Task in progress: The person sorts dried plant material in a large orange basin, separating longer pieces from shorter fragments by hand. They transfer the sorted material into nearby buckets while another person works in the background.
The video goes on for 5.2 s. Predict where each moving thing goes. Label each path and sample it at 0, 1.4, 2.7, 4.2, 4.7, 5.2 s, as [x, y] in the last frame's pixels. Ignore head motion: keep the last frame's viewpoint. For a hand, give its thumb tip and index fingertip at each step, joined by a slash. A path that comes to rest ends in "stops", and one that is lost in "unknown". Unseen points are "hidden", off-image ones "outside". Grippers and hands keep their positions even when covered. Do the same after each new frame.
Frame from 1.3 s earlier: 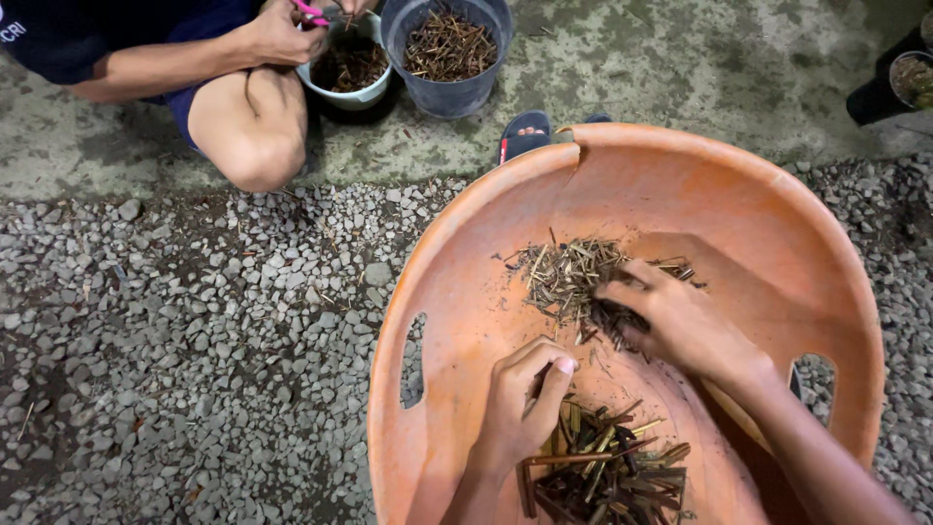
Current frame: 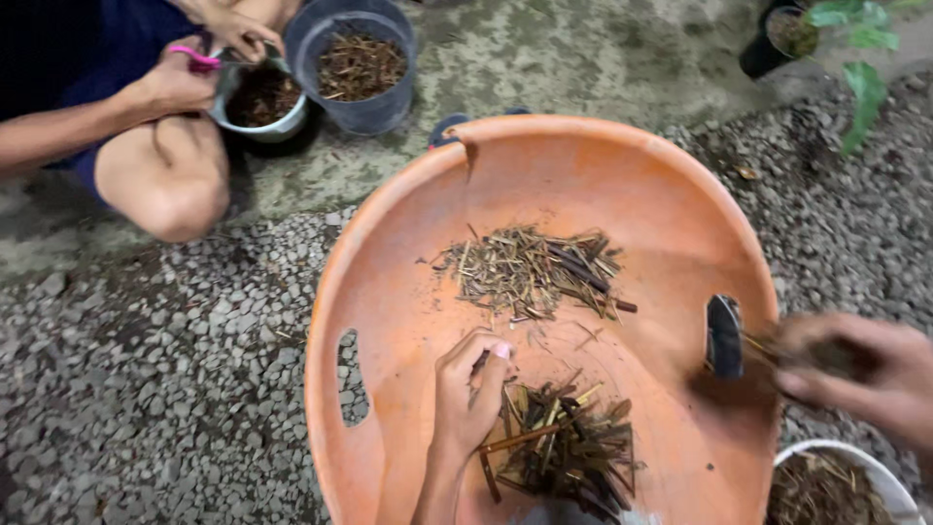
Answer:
left hand: [503, 349]/[508, 356] [558, 383]/[566, 378] [546, 397]/[548, 396] [552, 383]/[561, 376] [545, 365]/[563, 359] [524, 347]/[538, 354]
right hand: [778, 371]/[781, 342] [551, 316]/[557, 307] [553, 292]/[542, 283] [565, 281]/[578, 279] [583, 292]/[575, 286] [578, 296]/[574, 293]

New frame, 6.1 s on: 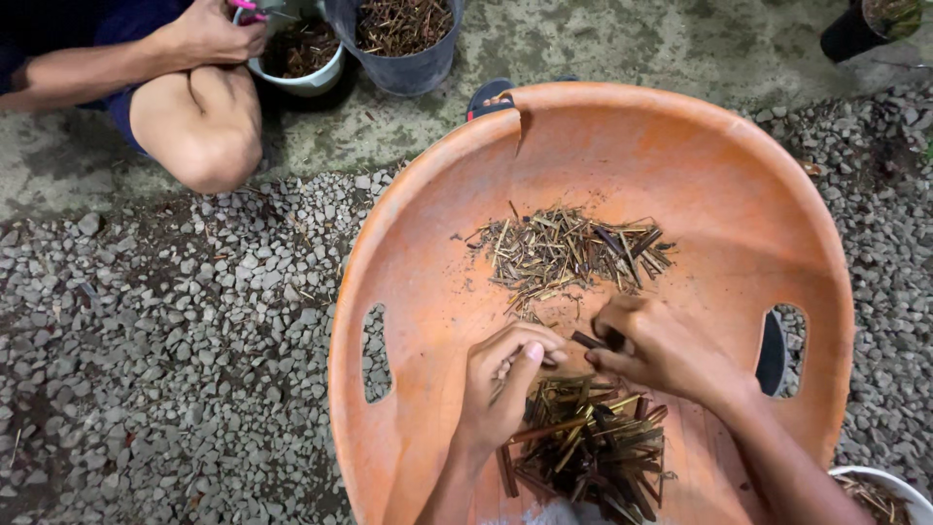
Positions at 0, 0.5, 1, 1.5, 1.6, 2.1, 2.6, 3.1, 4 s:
small bunch of dark stems: hidden hidden hidden hidden hidden [554, 382] [582, 382] [579, 383] [590, 384]
left hand: [537, 344]/[557, 349] [581, 378]/[592, 385] [569, 363]/[585, 366] [589, 382]/[607, 379] [586, 380]/[606, 375] [583, 374]/[592, 363] [570, 361]/[581, 339] [591, 385]/[601, 366] [597, 385]/[609, 372]
right hand: [599, 360]/[609, 336] [587, 280]/[593, 275] [616, 266]/[618, 257] [615, 262]/[619, 246] [612, 258]/[622, 242] [613, 261]/[627, 248] [676, 267]/[665, 245] [667, 264]/[666, 237] [663, 268]/[682, 247]

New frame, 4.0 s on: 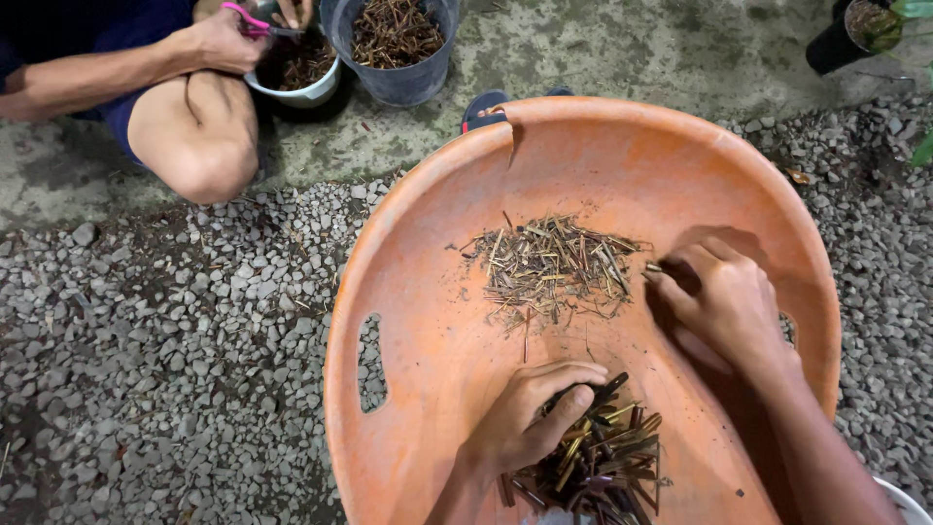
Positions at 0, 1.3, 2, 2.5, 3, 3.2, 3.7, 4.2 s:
bunch of short straw fragments: [551, 265] [551, 265] [535, 261] [577, 253] [593, 252] [597, 252] [607, 245] [581, 242]
small bunch of dark stems: [583, 394] [594, 392] [587, 395] [580, 394] [576, 412] [576, 415] [585, 403] [582, 386]
left hand: [590, 395]/[602, 381] [595, 395]/[601, 382] [574, 380]/[597, 381] [584, 388]/[598, 386] [602, 426]/[602, 424] [611, 425]/[606, 422] [600, 420]/[604, 411] [589, 392]/[594, 391]
right hand: [654, 277]/[672, 256] [635, 258]/[639, 243] [526, 295]/[514, 245] [627, 232]/[623, 203] [517, 358]/[489, 305] [489, 334]/[460, 303] [543, 296]/[535, 267] [569, 307]/[582, 233]

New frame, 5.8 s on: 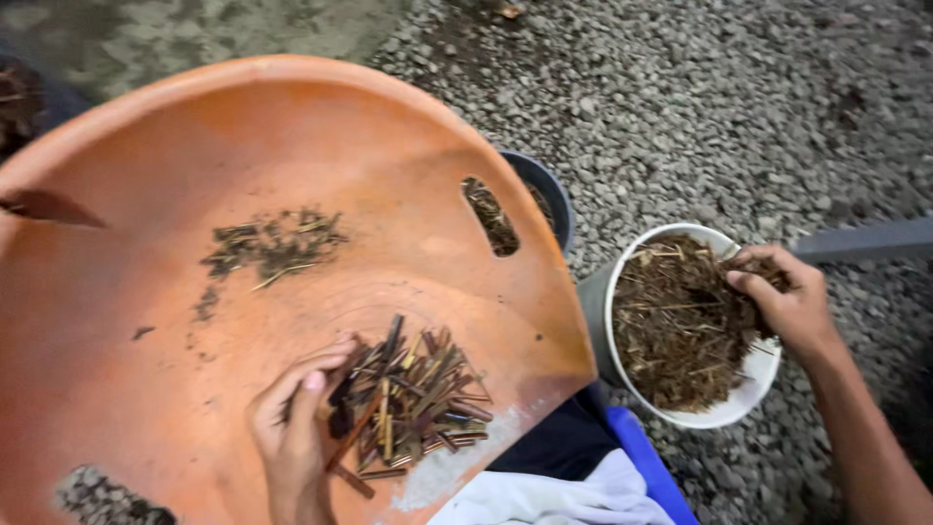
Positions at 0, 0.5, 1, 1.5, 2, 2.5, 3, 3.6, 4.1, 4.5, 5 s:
clump of fine plant crumbs: [274, 244] [274, 244] [274, 244] [259, 252] [246, 261] [264, 283] [299, 279] [664, 265] hidden hidden hidden
small bunch of dark stems: [347, 372] [351, 380] [346, 383] [348, 378] [338, 388] [345, 385] [342, 388] [344, 382] [355, 378] stops
left hand: [317, 371]/[338, 358] [314, 375]/[336, 362] [331, 367]/[350, 356] [343, 373]/[354, 360] [342, 383]/[349, 368] [346, 382]/[355, 368] [352, 383]/[360, 367] [353, 368]/[364, 354] [357, 370]/[368, 351] [357, 367]/[368, 351] [350, 373]/[363, 356]
right hand: [736, 276]/[738, 265] [714, 312]/[712, 293] [684, 247]/[683, 244] [300, 267]/[268, 230] [231, 320]/[213, 290] [262, 276]/[229, 243] [334, 297]/[309, 292] [664, 262]/[653, 250] [718, 320]/[712, 309] [687, 313]/[690, 309] [535, 229]/[534, 193]

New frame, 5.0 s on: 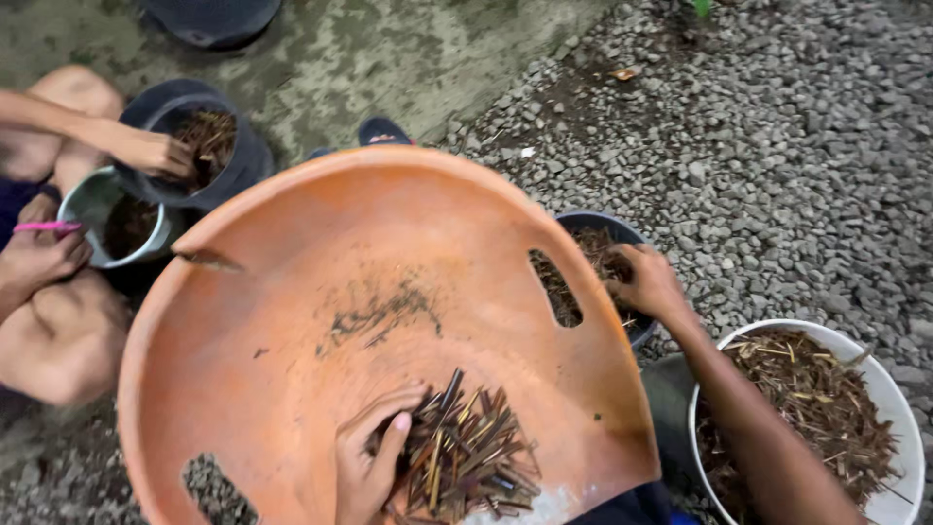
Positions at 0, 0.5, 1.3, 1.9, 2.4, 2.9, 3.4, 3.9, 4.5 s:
handful of mixed dried stems: hidden hidden hidden hidden hidden [614, 274] [666, 232] [408, 294] [325, 318]
right hand: [607, 287]/[610, 250] [570, 277]/[579, 241] [564, 283]/[553, 265] [610, 326]/[588, 259] [601, 309]/[594, 261] [610, 304]/[597, 252] [684, 250]/[649, 193] [421, 309]/[386, 277] [384, 296]/[369, 285]

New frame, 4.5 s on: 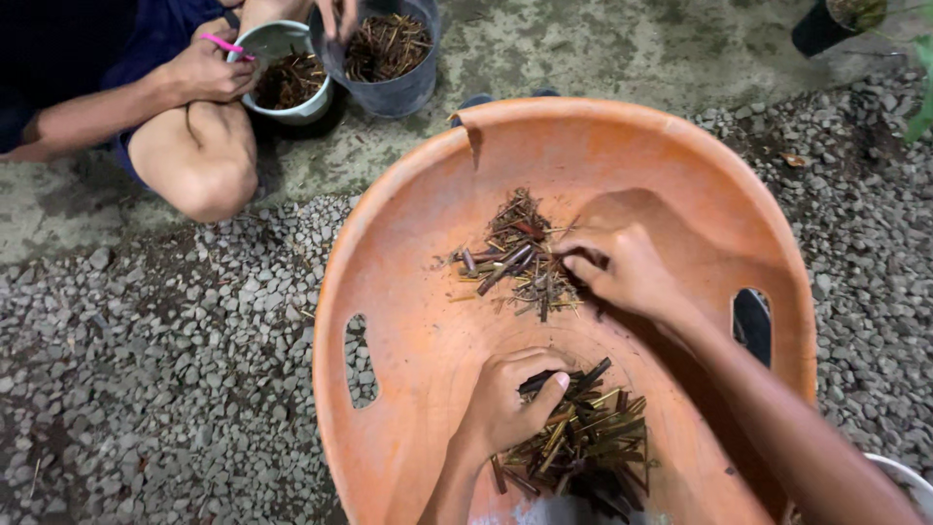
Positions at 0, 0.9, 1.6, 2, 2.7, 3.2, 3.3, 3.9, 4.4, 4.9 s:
long reddish-brown stem: hidden hidden hidden hidden hidden [502, 239] [502, 233] [552, 375] stops
left hand: [562, 381]/[566, 371] [510, 337]/[529, 333] [501, 342]/[518, 339] [511, 365]/[527, 359] [545, 383]/[560, 384] [498, 356]/[512, 357] [497, 354]/[509, 357] [475, 336]/[510, 337] [541, 390]/[553, 385] [535, 375]/[551, 367]
right hand: [572, 265]/[559, 248] [571, 363]/[555, 339] [576, 360]/[560, 346] [478, 275]/[464, 259] [497, 266]/[480, 252] [528, 212]/[534, 196] [544, 193]/[550, 176] [534, 306]/[529, 296] [492, 273]/[487, 255] [578, 341]/[573, 324]

